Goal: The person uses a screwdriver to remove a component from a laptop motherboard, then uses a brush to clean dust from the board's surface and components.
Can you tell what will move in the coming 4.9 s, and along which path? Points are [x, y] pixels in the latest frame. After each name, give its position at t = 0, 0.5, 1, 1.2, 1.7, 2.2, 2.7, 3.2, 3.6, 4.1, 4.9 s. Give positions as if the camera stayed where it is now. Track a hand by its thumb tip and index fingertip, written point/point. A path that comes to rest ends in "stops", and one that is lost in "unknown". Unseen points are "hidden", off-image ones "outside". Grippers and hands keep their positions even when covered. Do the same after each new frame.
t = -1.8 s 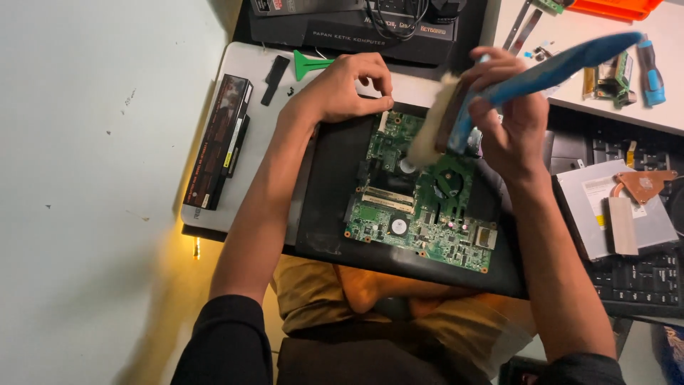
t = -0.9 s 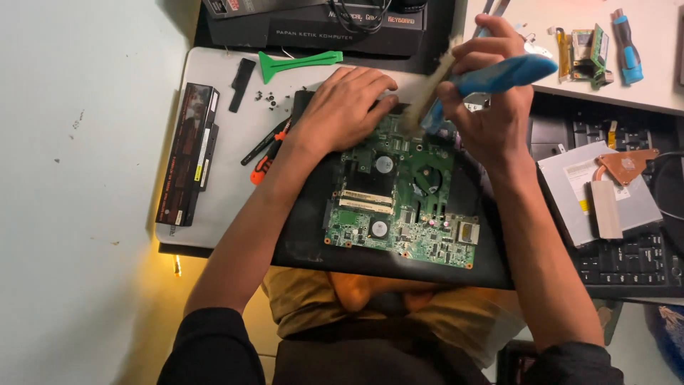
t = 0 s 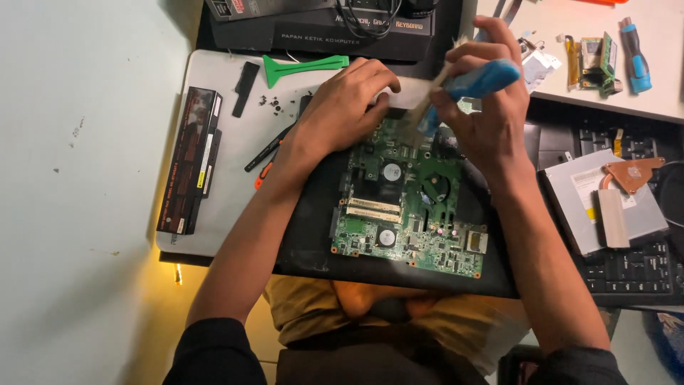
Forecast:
blue-handled paintbrush: [451, 91] [406, 125] [466, 82] [454, 101] [457, 120] [488, 99] [462, 141] [489, 176] [481, 195] [482, 191] [506, 172]
left hand: [384, 96]/[391, 92] [380, 83]/[371, 87] [379, 85]/[373, 88] [381, 85]/[374, 90] [381, 86]/[373, 90] [392, 91]/[391, 94] [403, 111]/[403, 102] [398, 106]/[398, 107] [402, 107]/[396, 109] stops
right hand: [434, 97]/[448, 75] [387, 135]/[400, 102] [446, 90]/[458, 70] [436, 104]/[447, 85] [436, 120]/[443, 107] [473, 91]/[477, 83] [441, 163]/[446, 143] [478, 184]/[484, 162] [462, 214]/[472, 191] [472, 209]/[476, 181] [489, 191]/[494, 174]

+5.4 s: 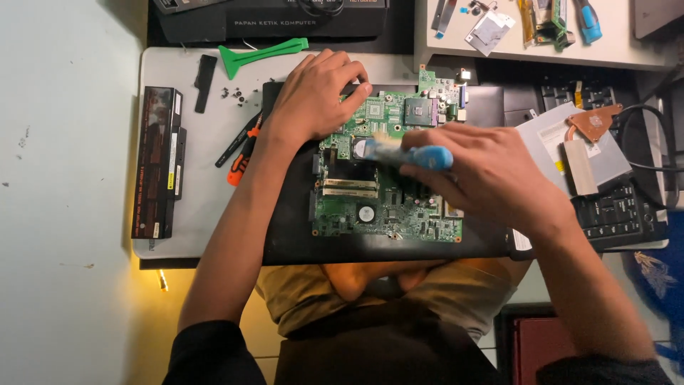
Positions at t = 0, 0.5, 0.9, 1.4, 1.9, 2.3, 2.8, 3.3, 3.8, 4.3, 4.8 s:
blue-handled paintbrush: [406, 155] [444, 166] [495, 143] [529, 100] [496, 53] [471, 34] [567, 40] [437, 29] [404, 49] [412, 32] [400, 53]
left hand: [366, 85]/[359, 87] [366, 85]/[359, 88] [365, 85]/[360, 87] [365, 85]/[360, 87] [365, 85]/[359, 88] [366, 84]/[358, 88] [375, 139]/[374, 96] [353, 147]/[354, 75] [351, 149]/[339, 69] stops
right hand: [413, 169]/[414, 145] [435, 184]/[429, 169] [474, 158]/[478, 135] [505, 107]/[527, 90] [472, 57]/[496, 41] [450, 31]/[472, 21] [575, 42]/[566, 22] [396, 85]/[425, 16] [373, 74]/[388, 28] [382, 60]/[400, 11] [374, 75]/[393, 32]

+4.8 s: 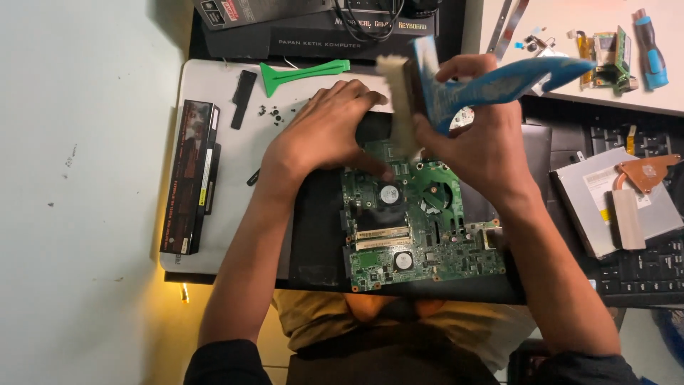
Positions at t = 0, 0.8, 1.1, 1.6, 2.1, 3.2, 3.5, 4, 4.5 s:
blue-handled paintbrush: [454, 94] [447, 110] [449, 103] [491, 86] [584, 82] [546, 103] [504, 123] [491, 107] [500, 110]
green laptop motherboard: [419, 211] [419, 211] [419, 211] [421, 211] [418, 206] [399, 217] [395, 218] [397, 222] [398, 225]
left hand: [388, 180]/[383, 96] [407, 188]/[412, 34] [403, 187]/[416, 42] [405, 185]/[409, 53] [414, 172]/[421, 128] [425, 203]/[423, 141] [418, 154]/[419, 136] [439, 117]/[439, 113] [429, 120]/[444, 116]
right hand: [422, 113]/[449, 73] [421, 120]/[447, 98] [426, 100]/[450, 93] [470, 75]/[491, 76] [560, 81]/[595, 59] [549, 87]/[539, 89] [478, 135]/[480, 97] [450, 113]/[474, 84] [458, 125]/[478, 91]

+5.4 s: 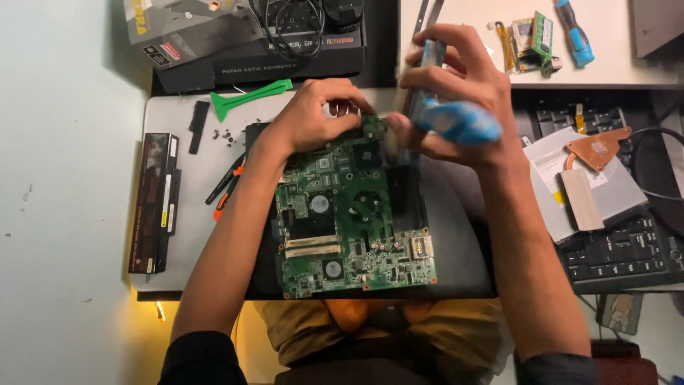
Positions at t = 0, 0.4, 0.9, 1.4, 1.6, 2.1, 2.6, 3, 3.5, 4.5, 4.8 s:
blue-handled paintbrush: [430, 112] [426, 113] [430, 108] [401, 135] [419, 112] [435, 103] [422, 115] [423, 119] [427, 130] [426, 107] [422, 112]
left hand: [359, 116]/[369, 114] [364, 117]/[375, 123] [366, 120]/[378, 126] [367, 118]/[367, 125] [366, 120]/[378, 124] stops
right hand: [392, 113]/[402, 86] [382, 113]/[401, 83] [401, 103]/[405, 95] [391, 132]/[378, 127] [387, 100]/[394, 97] [409, 94]/[415, 84] [391, 112]/[396, 104] [389, 122]/[392, 120] [394, 133]/[396, 128] [400, 84]/[408, 84] [386, 108]/[391, 95]

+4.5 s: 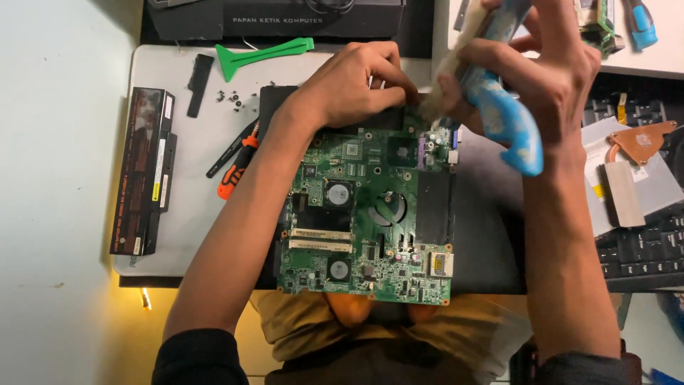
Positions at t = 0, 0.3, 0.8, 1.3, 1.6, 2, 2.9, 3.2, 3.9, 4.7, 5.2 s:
blue-handled paintbrush: [483, 86] [491, 88] [492, 77] [482, 70] [479, 75] [478, 72] [479, 70] [479, 58] [451, 50] [452, 45] [428, 60]
left hand: [405, 94]/[414, 103] [406, 95]/[414, 101] [399, 70]/[402, 85] [402, 74]/[402, 89] [403, 75]/[399, 88] [403, 75]/[402, 87] [405, 89]/[409, 96] [402, 56]/[427, 27] [407, 62]/[433, 61] [412, 54]/[425, 62] [401, 29]/[411, 61]
right hand: [455, 56]/[465, 57] [451, 79]/[450, 66] [449, 67]/[458, 44] [432, 66]/[456, 38] [430, 80]/[452, 43] [424, 94]/[452, 47] [460, 100]/[474, 35] [452, 100]/[457, 70] [435, 81]/[464, 64] [441, 92]/[453, 39] [426, 92]/[435, 59]

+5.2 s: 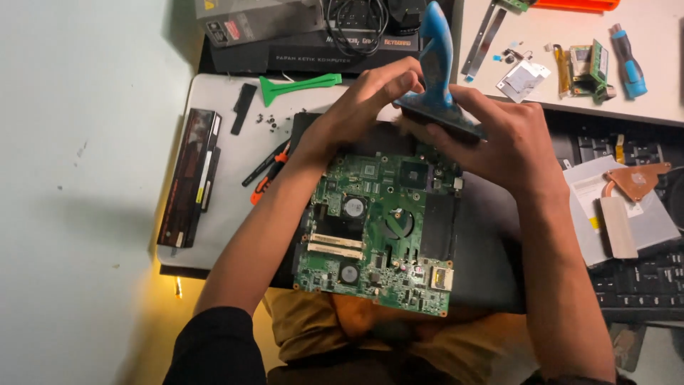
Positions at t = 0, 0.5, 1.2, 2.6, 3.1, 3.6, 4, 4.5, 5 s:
blue-handled paintbrush: [438, 98] [456, 100] [477, 105] [451, 111] [456, 93] [449, 109] [455, 97] [460, 97] [456, 115]
left hand: [414, 78]/[424, 99] [418, 89]/[434, 101] [422, 96]/[430, 113] [421, 91]/[422, 115] stops
right hand: [435, 124]/[444, 98] [447, 128]/[460, 101] [465, 133]/[478, 106] [446, 132]/[459, 106] [450, 116]/[465, 88] [442, 129]/[456, 102] [446, 124]/[464, 97] [456, 115]/[471, 95] [450, 127]/[456, 111]

